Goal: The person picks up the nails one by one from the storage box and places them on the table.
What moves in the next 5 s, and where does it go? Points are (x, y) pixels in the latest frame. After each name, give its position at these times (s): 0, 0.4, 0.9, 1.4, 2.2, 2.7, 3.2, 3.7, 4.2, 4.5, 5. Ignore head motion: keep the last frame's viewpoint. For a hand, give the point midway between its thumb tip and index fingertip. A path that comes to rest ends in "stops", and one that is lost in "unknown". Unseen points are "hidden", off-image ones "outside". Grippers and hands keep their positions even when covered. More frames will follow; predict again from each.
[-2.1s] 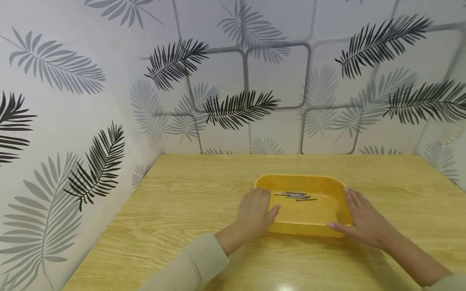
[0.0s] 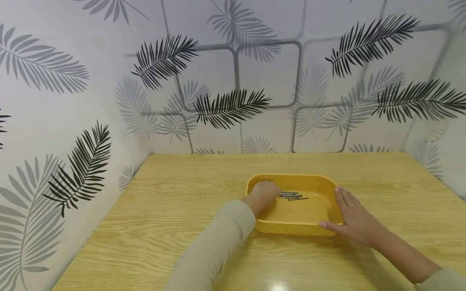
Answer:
dark metal nail: hidden hidden (268, 207) hidden hidden hidden hidden hidden (275, 191) (272, 183) (260, 173)
left hand: (269, 194) (269, 193) (266, 193) (264, 198) (263, 202) unknown

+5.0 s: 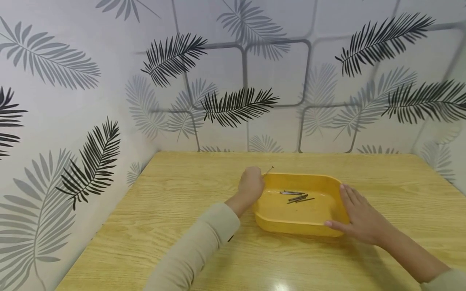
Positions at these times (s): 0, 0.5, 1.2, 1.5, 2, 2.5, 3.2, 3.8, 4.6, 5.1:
dark metal nail: (267, 172) (252, 168) (233, 173) (228, 175) (217, 179) (208, 183) (196, 185) (195, 186) (193, 186) hidden
left hand: (258, 178) (246, 175) (229, 177) (225, 179) (216, 182) (207, 184) (198, 186) (195, 188) (195, 188) (200, 185)

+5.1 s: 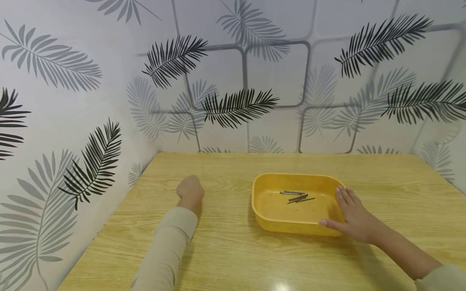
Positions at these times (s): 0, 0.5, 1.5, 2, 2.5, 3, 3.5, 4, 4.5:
left hand: (201, 186) (211, 184) (239, 176) (255, 176) (270, 180) (281, 188) (288, 196) (292, 201) (293, 201)

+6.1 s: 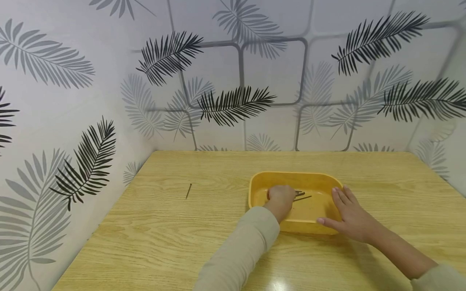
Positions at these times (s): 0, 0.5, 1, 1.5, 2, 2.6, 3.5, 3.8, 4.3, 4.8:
dark metal nail: hidden hidden (288, 187) (282, 176) (272, 166) (253, 165) (236, 170) (232, 171) (222, 175) (214, 178)

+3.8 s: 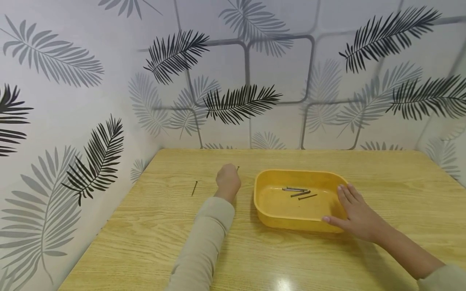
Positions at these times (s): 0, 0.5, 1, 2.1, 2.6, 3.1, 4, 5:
dark metal nail: (237, 169) (227, 173) (220, 176) hidden hidden hidden (209, 190) (209, 190)
left hand: (235, 175) (226, 179) (220, 180) (212, 184) (211, 185) (211, 185) (228, 178) (246, 171)

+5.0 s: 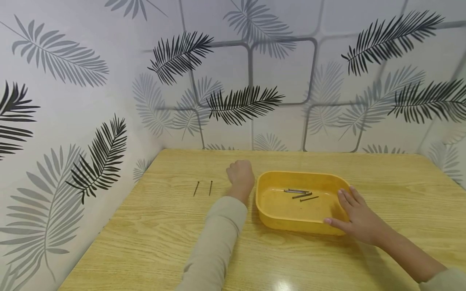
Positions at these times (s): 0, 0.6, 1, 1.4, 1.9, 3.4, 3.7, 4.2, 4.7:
left hand: (247, 170) (261, 169) (268, 170) (277, 176) (289, 186) (299, 197) stops

